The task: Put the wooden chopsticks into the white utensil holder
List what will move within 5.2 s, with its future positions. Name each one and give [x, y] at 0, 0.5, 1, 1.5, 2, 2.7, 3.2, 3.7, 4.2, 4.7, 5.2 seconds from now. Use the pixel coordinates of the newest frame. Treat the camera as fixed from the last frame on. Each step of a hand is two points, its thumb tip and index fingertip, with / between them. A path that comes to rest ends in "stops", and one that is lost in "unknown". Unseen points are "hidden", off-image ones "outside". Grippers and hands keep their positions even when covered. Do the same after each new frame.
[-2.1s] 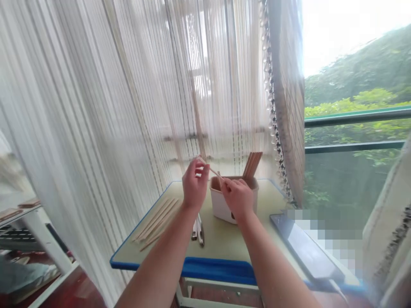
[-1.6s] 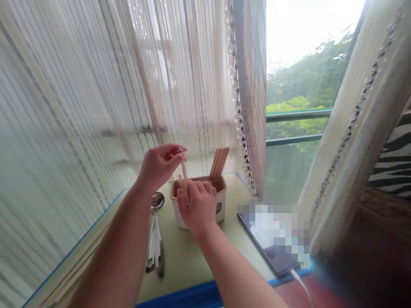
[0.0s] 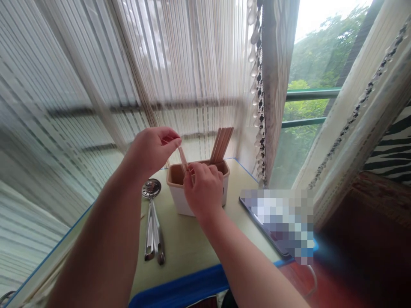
light wooden chopsticks: [184, 163] [184, 168] [185, 171] [186, 169] [186, 169] [186, 169] [186, 169] [186, 169] [186, 169] hidden hidden
light wooden chopsticks: [138, 221] [138, 221] [138, 221] [138, 221] [110, 244] [128, 222] [133, 223] [131, 215] [154, 200] [161, 199] [205, 156]
left hand: [180, 143]/[180, 143] [189, 157]/[186, 152] [194, 160]/[186, 156] [126, 195]/[120, 191] [104, 248]/[111, 244] [121, 232]/[124, 232] [126, 235]/[131, 231] [128, 238]/[133, 233] [140, 237]/[145, 233] [138, 236]/[141, 225] [136, 227]/[138, 223]
right hand: [190, 173]/[190, 170] [191, 175]/[193, 169] [190, 175]/[192, 175] [159, 207]/[150, 193] [138, 232]/[135, 221] [148, 221]/[140, 203] [146, 213]/[145, 201] [133, 231]/[128, 223] [149, 208]/[148, 209] [160, 208]/[153, 208] [205, 164]/[199, 161]

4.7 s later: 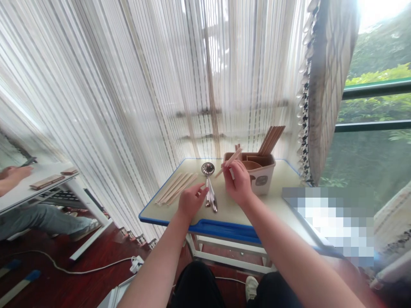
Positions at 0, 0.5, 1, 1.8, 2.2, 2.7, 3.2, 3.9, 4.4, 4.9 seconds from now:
light wooden chopsticks: [222, 169] [257, 145] [238, 154] [240, 149] [238, 156] [244, 153] [237, 155] [237, 156] [232, 154] hidden
light wooden chopsticks: hidden hidden hidden hidden hidden hidden hidden hidden [175, 195] [182, 187]
left hand: [206, 188]/[205, 185] [204, 184]/[203, 184] [235, 140]/[232, 137] [239, 135]/[237, 137] [235, 143]/[234, 144] [242, 148]/[244, 144] [243, 146]/[240, 144] [239, 146]/[233, 144] [199, 171]/[195, 159] [184, 191]/[187, 186]
right hand: [225, 169]/[221, 168] [256, 150]/[251, 148] [243, 162]/[243, 165] [245, 159]/[241, 154] [254, 155]/[255, 145] [249, 155]/[247, 150] [241, 157]/[239, 156] [239, 158]/[240, 158] [220, 176]/[216, 170] [206, 186]/[202, 185]

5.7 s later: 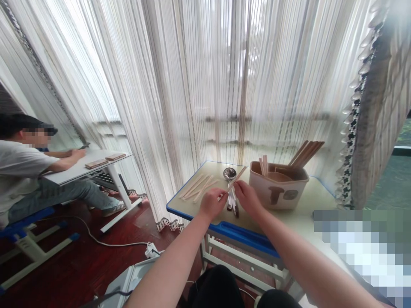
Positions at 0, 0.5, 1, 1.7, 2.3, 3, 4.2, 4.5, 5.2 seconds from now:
light wooden chopsticks: [232, 182] [242, 179] [316, 159] [273, 164] [268, 163] [269, 165] stops
left hand: [226, 193]/[227, 194] [234, 201]/[232, 203] [250, 189]/[249, 185] [277, 154]/[276, 157] [270, 155]/[266, 154] [273, 157]/[270, 153] [271, 160]/[268, 155] [270, 158]/[266, 157] [266, 154]/[266, 152]
right hand: [235, 183]/[233, 188] [243, 180]/[241, 182] [306, 164]/[297, 161] [273, 170]/[272, 175] [277, 170]/[271, 165] [275, 168]/[273, 164] [272, 170]/[269, 164] [271, 169]/[268, 166] [279, 166]/[274, 162]

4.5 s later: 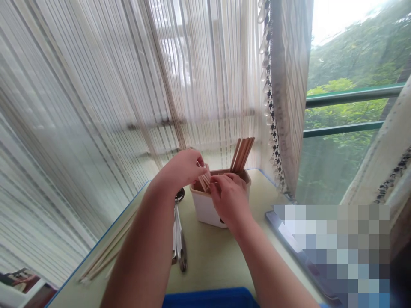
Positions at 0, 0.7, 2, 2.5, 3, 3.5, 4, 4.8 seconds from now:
light wooden chopsticks: hidden hidden hidden [111, 265] [130, 240] [134, 235] [122, 152] [187, 144]
left hand: [208, 170]/[204, 169] [202, 165]/[203, 162] [208, 149]/[201, 147] [142, 211]/[147, 200] [141, 226]/[145, 222] [137, 223]/[144, 213] [138, 163]/[144, 152] [188, 156]/[194, 155]
right hand: [212, 183]/[210, 179] [219, 178]/[214, 173] [214, 183]/[212, 186] [183, 222]/[174, 211] [177, 225]/[172, 222] [173, 232]/[164, 229] [141, 135]/[131, 126] [190, 116]/[182, 115]

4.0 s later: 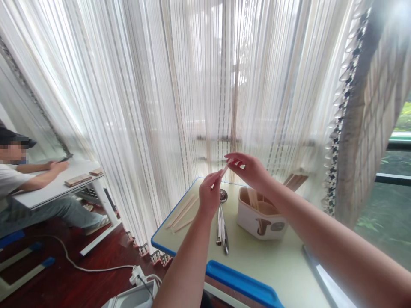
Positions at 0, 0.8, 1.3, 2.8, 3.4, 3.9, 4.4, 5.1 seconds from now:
light wooden chopsticks: [222, 174] [251, 170] [249, 181] [256, 197] hidden hidden hidden hidden
light wooden chopsticks: [184, 226] [184, 226] hidden [196, 216] [195, 213] [191, 210] [236, 182] [244, 184]
left hand: [221, 177]/[224, 170] [247, 176]/[250, 176] [246, 183]/[249, 180] [196, 217]/[197, 217] [194, 214]/[197, 211] [195, 214]/[197, 206] [235, 181]/[236, 179] [244, 173]/[243, 172]
right hand: [230, 164]/[224, 156] [260, 155]/[253, 151] [252, 162]/[246, 163] unknown

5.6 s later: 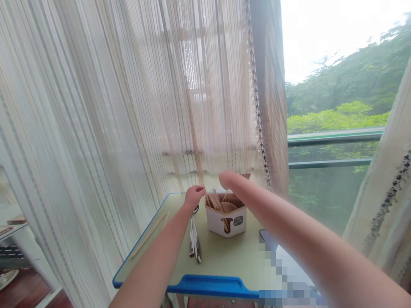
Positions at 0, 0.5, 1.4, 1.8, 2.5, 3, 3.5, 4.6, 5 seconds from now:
light wooden chopsticks: [164, 224] [164, 224] [164, 224] [164, 224] [164, 224] [164, 224] [159, 234] [166, 223] [169, 218]
left hand: [206, 190]/[205, 190] [205, 192]/[206, 191] [207, 192]/[209, 191] [207, 191]/[208, 191] [178, 199]/[178, 196] [149, 235]/[149, 232] [149, 236]/[152, 234] [155, 232]/[157, 226] [173, 236]/[173, 236]

